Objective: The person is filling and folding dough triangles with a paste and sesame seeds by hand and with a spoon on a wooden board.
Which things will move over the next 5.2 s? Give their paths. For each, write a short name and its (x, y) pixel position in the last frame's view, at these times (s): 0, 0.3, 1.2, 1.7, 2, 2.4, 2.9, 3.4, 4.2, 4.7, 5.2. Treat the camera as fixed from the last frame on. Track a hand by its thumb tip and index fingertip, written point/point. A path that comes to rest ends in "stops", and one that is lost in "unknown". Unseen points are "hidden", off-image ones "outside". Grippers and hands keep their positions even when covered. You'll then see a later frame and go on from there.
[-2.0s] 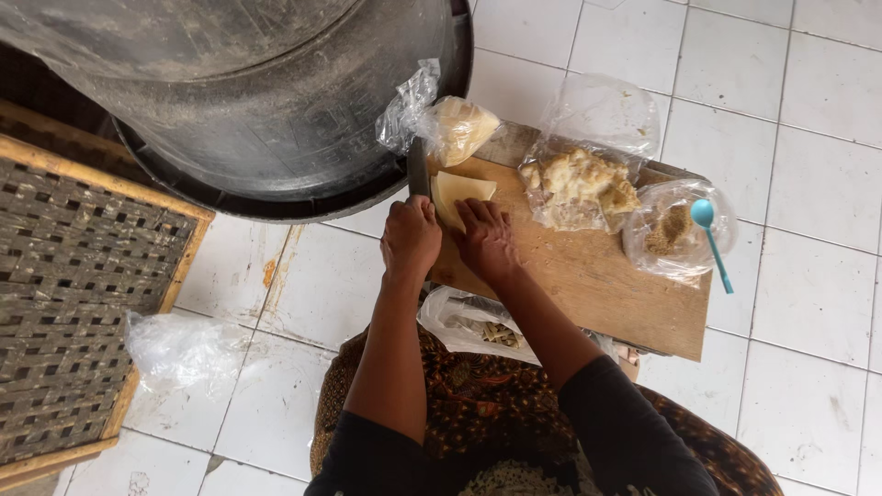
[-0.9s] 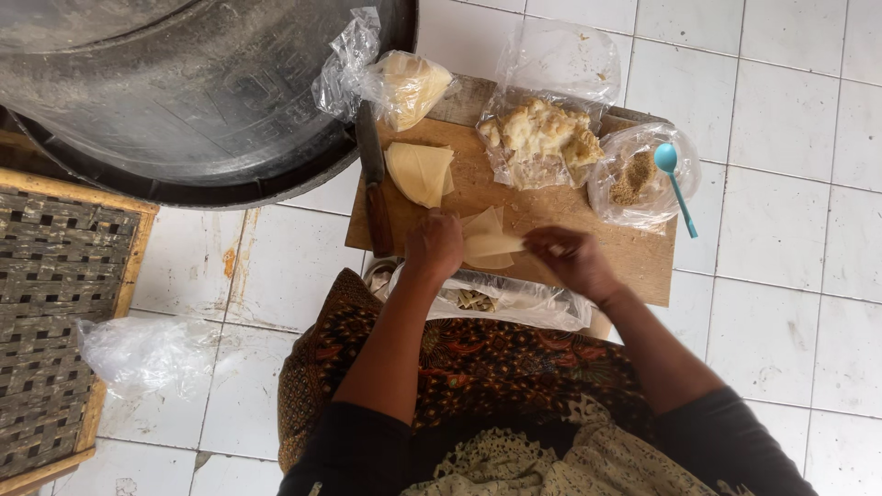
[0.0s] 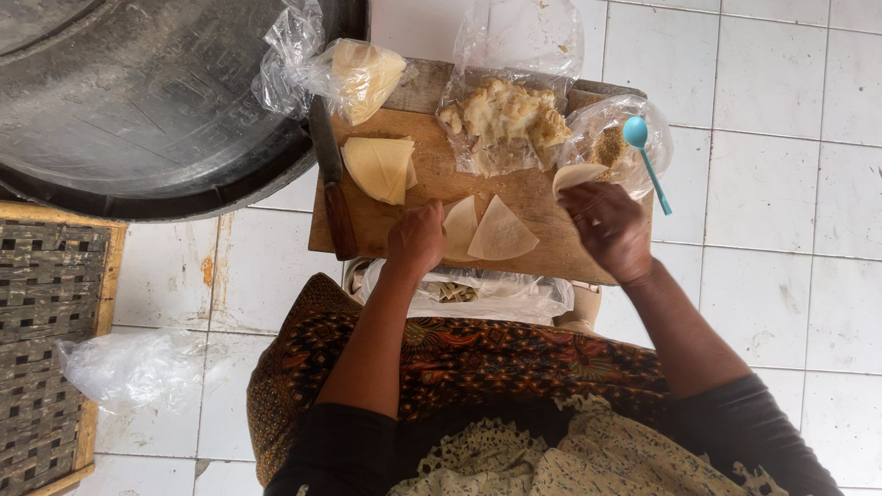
thin dough triangle: (579, 175) (501, 238) (515, 237) (530, 219) (539, 211) (532, 232) stops
thin dough triangle: (459, 222) (456, 223) (449, 198) (432, 200) stops
left hand: (437, 226)/(434, 222) (434, 219)/(430, 215) (425, 202)/(424, 201) (492, 249)/(488, 244) (485, 242)/(485, 236) (506, 258)/(515, 247) stops
right hand: (558, 207)/(555, 199) (536, 260)/(519, 250) (540, 247)/(528, 248) (544, 247)/(539, 225) (555, 231)/(553, 234) (554, 214)/(543, 214) (509, 169)/(478, 143) (572, 183)/(539, 180) (570, 221)/(542, 202) (562, 218)/(523, 214) (556, 222)/(522, 208)

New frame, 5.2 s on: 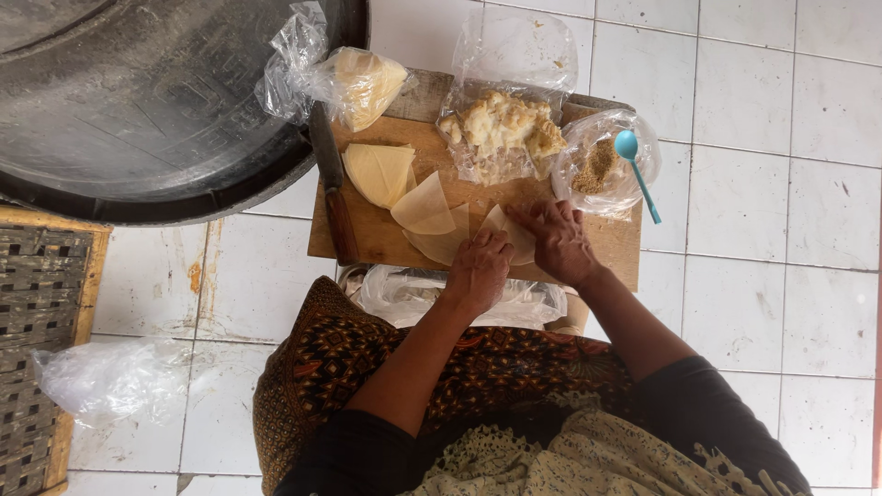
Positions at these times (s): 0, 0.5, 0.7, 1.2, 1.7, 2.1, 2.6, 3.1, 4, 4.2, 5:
blue plastic spoon: (634, 167) (634, 167) (634, 167) (634, 167) (639, 163) (603, 178) (626, 179) (544, 237) (636, 171) (625, 163) (632, 172)
left hand: (496, 269)/(505, 254) (497, 269)/(505, 256) (496, 270)/(505, 255) (492, 270)/(503, 252) (490, 251)/(480, 244) (489, 256)/(481, 241) (489, 238)/(485, 224) (481, 234)/(480, 222) (487, 228)/(487, 219) (491, 237)/(487, 221) (494, 242)/(494, 225)
right hand: (545, 229)/(513, 216) (515, 242)/(498, 201) (523, 235)/(504, 208) (541, 223)/(514, 216) (637, 194)/(653, 176) (613, 198)/(612, 190) (637, 202)/(640, 192) (564, 253)/(561, 244) (653, 193)/(655, 182) (627, 199)/(648, 173) (526, 250)/(518, 243)

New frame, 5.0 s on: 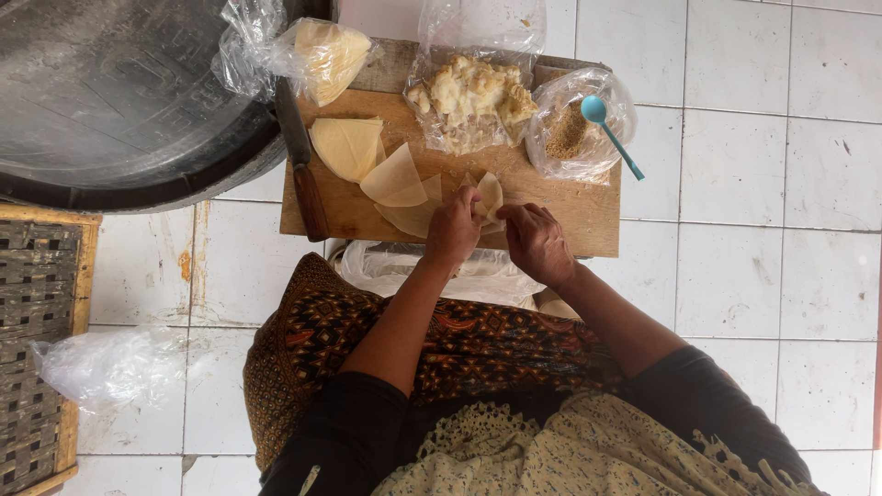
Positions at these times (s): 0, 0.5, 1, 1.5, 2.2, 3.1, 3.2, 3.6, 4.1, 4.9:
thin dough triangle: (488, 197) (487, 196) (493, 196) (490, 195) (497, 190) (490, 174) (488, 174) (495, 208) (452, 270) (450, 269)
left hand: (478, 214)/(478, 196) (477, 221)/(486, 211) (484, 214)/(482, 209) (475, 215)/(473, 211) (480, 211)/(483, 201) (474, 197)/(481, 176) (476, 191)/(481, 173) (490, 209)/(485, 206) (445, 261)/(432, 280) (470, 340)/(450, 330)
right hand: (509, 220)/(500, 213) (500, 215)/(494, 213) (497, 211)/(497, 212) (500, 211)/(500, 207) (497, 209)/(496, 197) (491, 195)/(495, 169) (486, 183)/(496, 171) (498, 223)/(492, 210) (462, 286)/(457, 268) (460, 273)/(446, 264)

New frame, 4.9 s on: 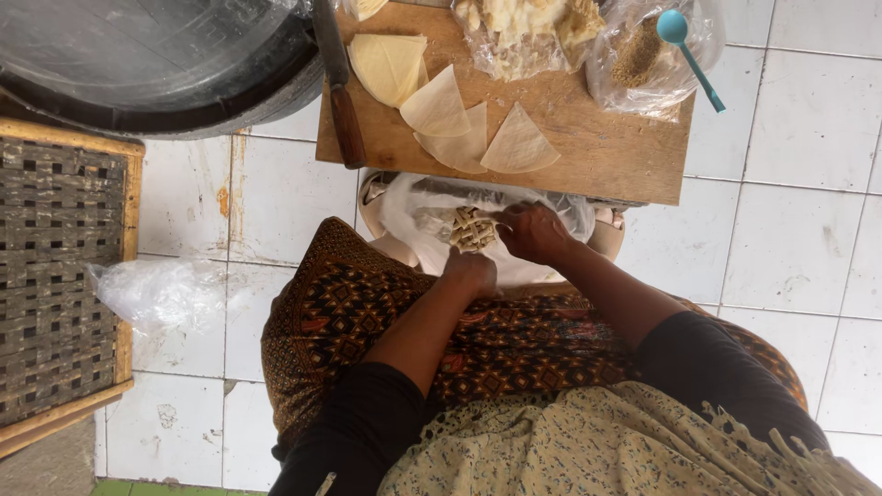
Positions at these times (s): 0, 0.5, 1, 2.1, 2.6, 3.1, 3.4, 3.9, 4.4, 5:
blue plastic spoon: (685, 50) (685, 50) (694, 50) (569, 137) (544, 148) (708, 49) stops
left hand: (503, 295)/(482, 282) (496, 163)/(474, 159) (500, 160)/(495, 158) (489, 157)/(486, 155) (492, 154)/(492, 156) (506, 150)/(504, 156) (512, 160)/(502, 155) (512, 159)/(510, 147) (511, 173)/(513, 160) (507, 167)/(506, 159)
right hand: (498, 223)/(483, 212) (554, 141)/(566, 129) (703, 94)/(706, 91) (601, 162)/(599, 148) (598, 164)/(578, 147) (665, 99)/(712, 62) (549, 165)/(561, 161) (539, 181)/(528, 160) (531, 159)/(532, 154) (535, 174)/(531, 155)

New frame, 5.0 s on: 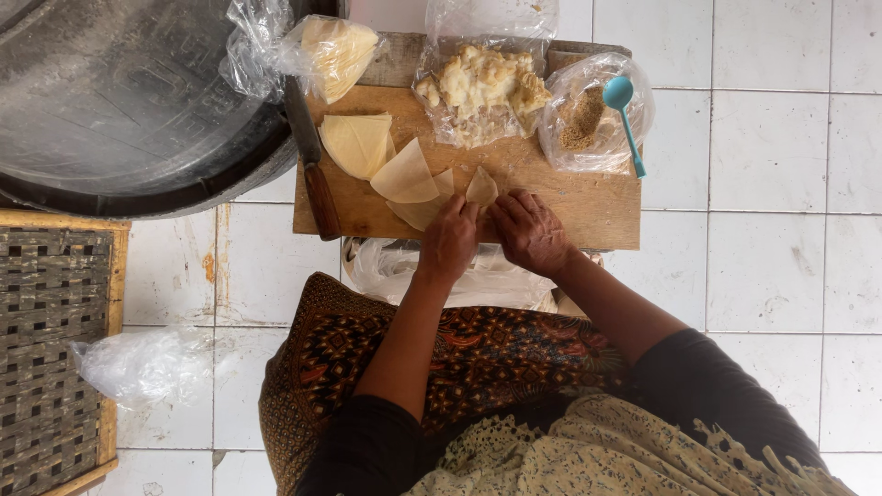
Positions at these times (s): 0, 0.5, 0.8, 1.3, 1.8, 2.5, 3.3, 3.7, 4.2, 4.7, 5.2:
thin dough triangle: (481, 192) (485, 192) (484, 193) (482, 187) (480, 180) (497, 179) (470, 280) hidden hidden hidden hidden
thin dough triangle: (423, 207) (423, 207) (423, 207) (423, 207) (423, 207) (423, 207) (423, 207) (433, 215) (478, 221) stops
thin dough triangle: (405, 175) (405, 175) (405, 175) (405, 175) (405, 175) (405, 175) (405, 175) (405, 175) (415, 198) (423, 199) (420, 192)
left hand: (474, 219)/(472, 212) (475, 209)/(475, 206) (472, 219)/(473, 212) (477, 219)/(477, 199) (476, 216)/(474, 179) (467, 203)/(469, 182) (467, 318)/(460, 319) (463, 280)/(463, 270) (466, 234)/(439, 227) (473, 236)/(460, 229) (465, 225)/(455, 229)
right hand: (499, 224)/(493, 208) (493, 209)/(501, 202) (496, 221)/(495, 209) (497, 222)/(490, 203) (484, 223)/(482, 188) (503, 190)/(514, 181) (482, 278)/(482, 272) (449, 239)/(444, 223) (512, 189)/(502, 176) (520, 160)/(494, 138) (515, 213)/(484, 177)

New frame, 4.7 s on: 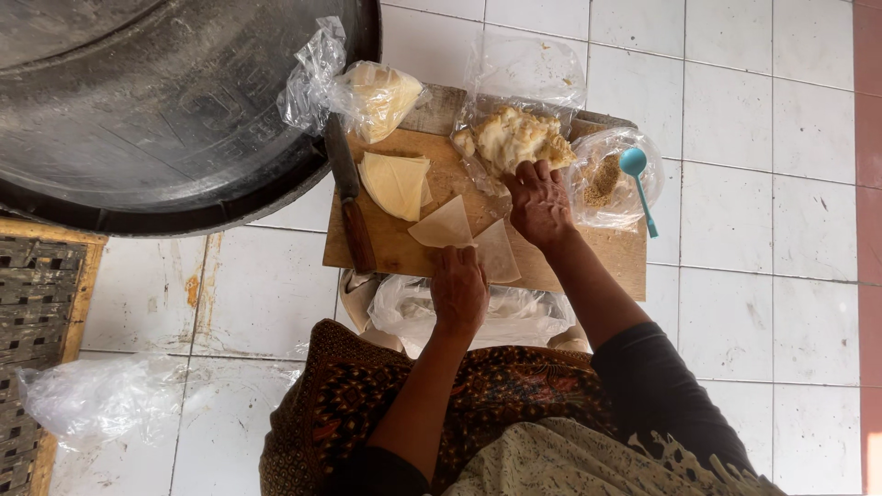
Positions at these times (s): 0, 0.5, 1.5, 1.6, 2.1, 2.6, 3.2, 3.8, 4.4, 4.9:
blue plastic spoon: (638, 182) (638, 182) (636, 182) (632, 176) (610, 194) (606, 197) (503, 256) (623, 192) stops
thin dough triangle: (496, 254) (496, 254) (496, 254) (496, 254) (496, 254) (488, 247) (487, 241) stops
left hand: (484, 265)/(472, 257) (476, 253)/(465, 256) (463, 254)/(444, 253) (466, 257)/(444, 258) (468, 255)/(453, 255) (466, 252)/(450, 243) (454, 239)/(449, 242) (474, 239)/(468, 233) (484, 248)/(478, 242) (480, 239)/(477, 238)
right hand: (526, 199)/(504, 177) (520, 246)/(493, 211) (628, 215)/(644, 207) (632, 213)/(639, 207) (621, 217)/(619, 210) (629, 227)/(626, 220) (541, 277)/(532, 262) (533, 255)/(549, 248) (502, 256)/(501, 246) (502, 263)/(497, 252)

